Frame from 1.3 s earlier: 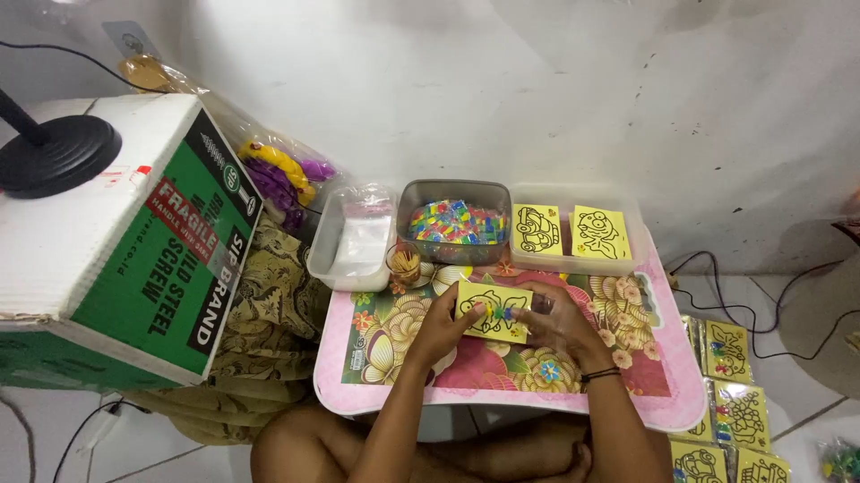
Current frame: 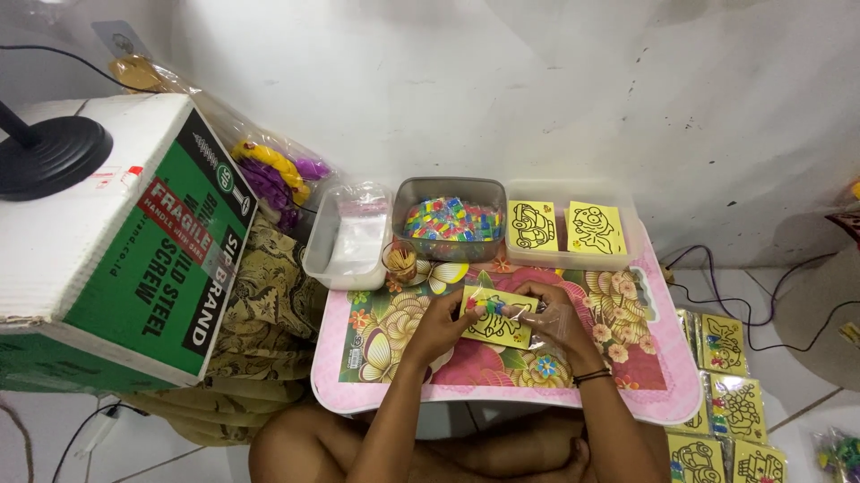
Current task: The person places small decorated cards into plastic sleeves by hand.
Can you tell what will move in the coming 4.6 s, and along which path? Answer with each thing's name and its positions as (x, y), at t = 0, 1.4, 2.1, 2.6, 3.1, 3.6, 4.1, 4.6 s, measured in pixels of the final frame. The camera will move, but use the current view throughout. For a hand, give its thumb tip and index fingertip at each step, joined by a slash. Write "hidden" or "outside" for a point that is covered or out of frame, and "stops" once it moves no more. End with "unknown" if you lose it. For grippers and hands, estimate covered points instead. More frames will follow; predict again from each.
yellow fish card packet in clear sleeve: (499, 317) (499, 294) (493, 296) (495, 298) (495, 299) (494, 316) (501, 343) (500, 342)
left hand: (477, 309)/(484, 302) (482, 306)/(482, 297) (483, 306)/(484, 296) (485, 307)/(488, 296) (481, 303)/(473, 318) (468, 293)/(473, 302) stops
right hand: (502, 314)/(507, 303) (519, 304)/(521, 307) (517, 304)/(519, 307) (517, 304)/(520, 308) (517, 306)/(523, 310) (522, 302)/(516, 304) (524, 298)/(524, 310) (518, 309)/(515, 307)

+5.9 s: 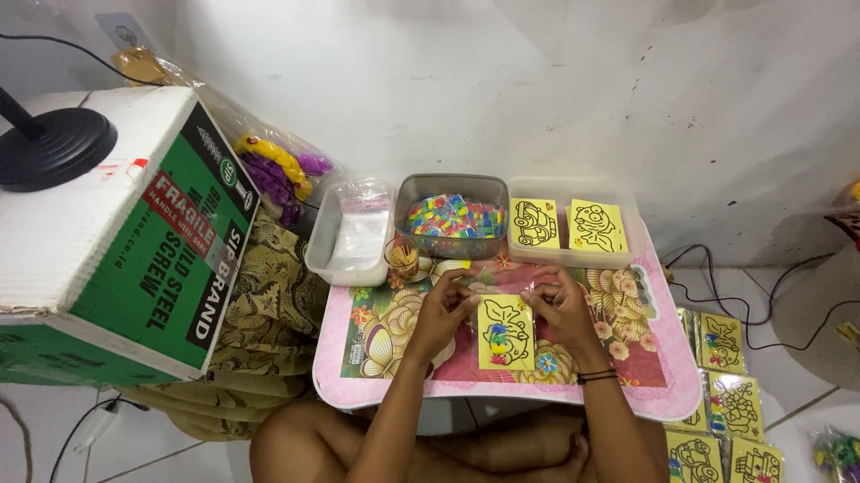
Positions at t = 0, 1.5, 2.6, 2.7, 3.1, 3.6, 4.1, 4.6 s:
left hand: (477, 299)/(474, 276) (473, 292)/(476, 297) (476, 293)/(476, 305) stops
right hand: (523, 296)/(533, 276) (523, 298)/(521, 289) (526, 297)/(523, 288) (529, 293)/(523, 290) (530, 291)/(524, 294) (523, 297)/(520, 303) (513, 301)/(511, 301) (521, 299)/(524, 306)

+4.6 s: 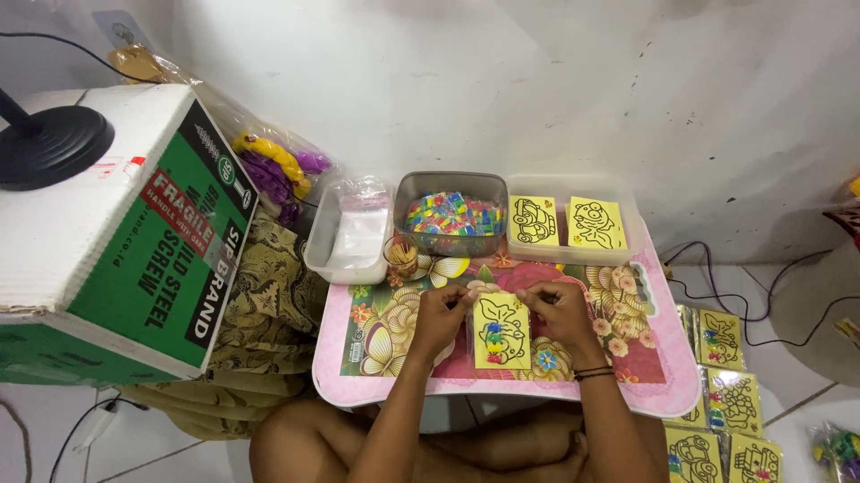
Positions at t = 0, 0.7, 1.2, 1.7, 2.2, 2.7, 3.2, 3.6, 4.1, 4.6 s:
left hand: (475, 293)/(478, 305) (458, 282)/(463, 303) (471, 288)/(470, 312) (468, 290)/(468, 316) (483, 300)/(486, 302) (482, 298)/(477, 308) (475, 292)/(476, 304) stops
right hand: (519, 296)/(522, 304) (535, 285)/(531, 291) (510, 300)/(505, 298) (513, 307)/(513, 311) (512, 310)/(510, 315) (512, 312)/(512, 313) (511, 301)/(517, 300) (512, 302)/(511, 298) (516, 297)/(520, 293) (520, 294)/(525, 288)

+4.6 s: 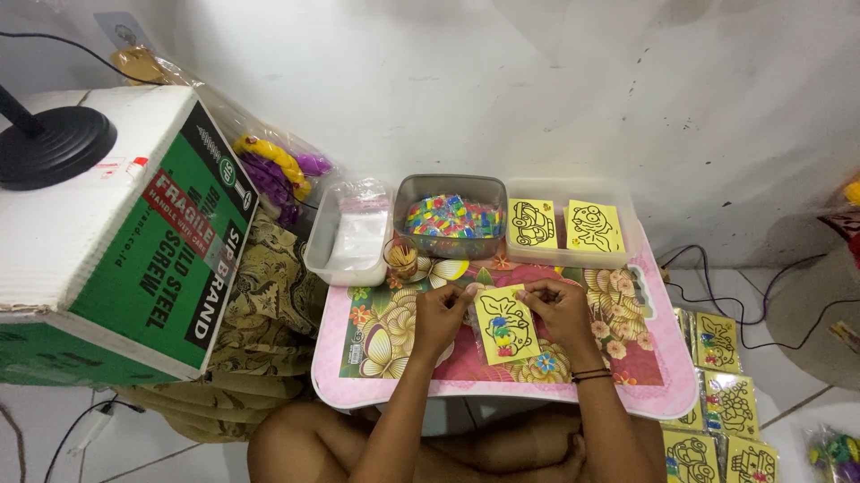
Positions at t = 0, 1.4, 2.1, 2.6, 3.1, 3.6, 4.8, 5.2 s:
yellow fish card packet in clear sleeve: (507, 323) (509, 323) (558, 344) (668, 368) (786, 389) (753, 346) (730, 334) (730, 338)
left hand: (475, 288)/(474, 306) (460, 293)/(465, 305) (468, 291)/(472, 304) (472, 293)/(476, 302) (476, 298)/(476, 305) (455, 294)/(456, 302) stops
right hand: (519, 297)/(524, 291) (523, 299)/(527, 296) (579, 322)/(582, 318) (708, 355)/(713, 357) (839, 378)/(833, 380) (778, 329)/(786, 335) (709, 338)/(712, 318) (668, 332)/(663, 309)

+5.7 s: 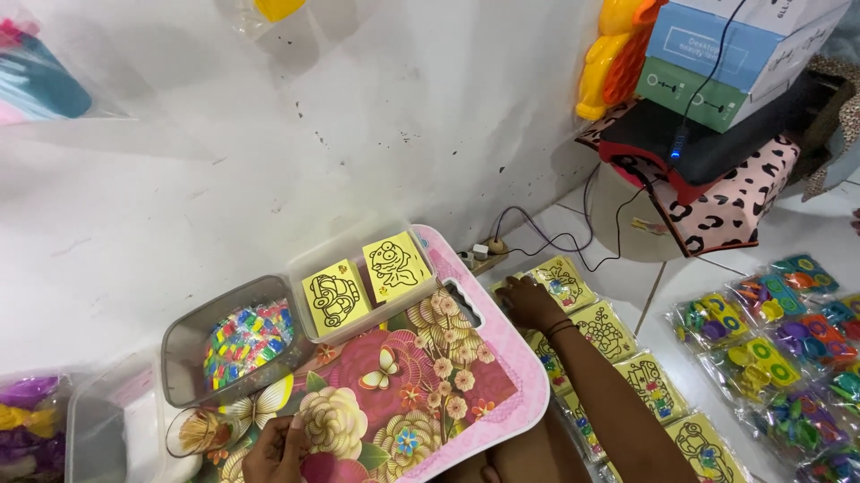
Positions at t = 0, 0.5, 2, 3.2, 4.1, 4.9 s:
empty clear plastic sleeve: hidden hidden (160, 406) (191, 475) (339, 424) (338, 435)
left hand: (297, 422)/(304, 427) (307, 417)/(315, 417) (157, 439)/(160, 424) outside/(188, 433) (320, 412)/(326, 405) (331, 417)/(330, 409)
right hand: (507, 305)/(499, 293) (495, 265)/(485, 254) (334, 426)/(328, 386) (361, 385)/(344, 393) (345, 398)/(344, 394) (337, 408)/(328, 412)

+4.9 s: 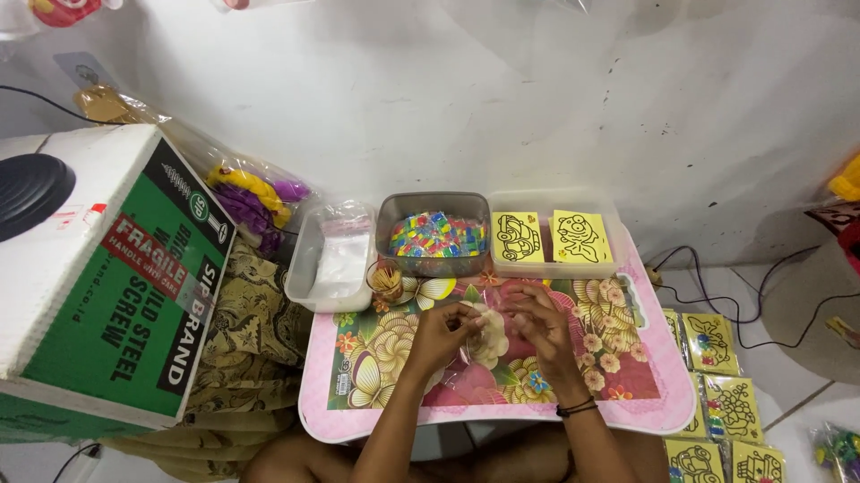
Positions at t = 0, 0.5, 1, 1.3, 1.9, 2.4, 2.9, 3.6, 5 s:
empty clear plastic sleeve: (481, 342) (490, 335) (497, 338) (488, 343) (488, 343) (481, 341) (481, 342) (475, 325) (474, 345)
yellow card with car drawing: (516, 237) (516, 237) (516, 237) (516, 237) (518, 235) (518, 232) (550, 234) (542, 318) (555, 306)
left hand: (484, 325)/(481, 319) (480, 321)/(487, 329) (483, 337)/(481, 331) (484, 335)/(481, 330) (484, 334)/(479, 334) (483, 330)/(478, 332) (482, 332)/(477, 333) (474, 323)/(475, 324) (485, 338)/(483, 338)
right hand: (513, 316)/(495, 316) (515, 306)/(504, 333) (559, 297)/(532, 299) (543, 247)/(544, 245) (538, 249)/(547, 252) (541, 244)/(545, 247) (574, 246)/(577, 231) (566, 313)/(576, 274) (579, 305)/(597, 272)

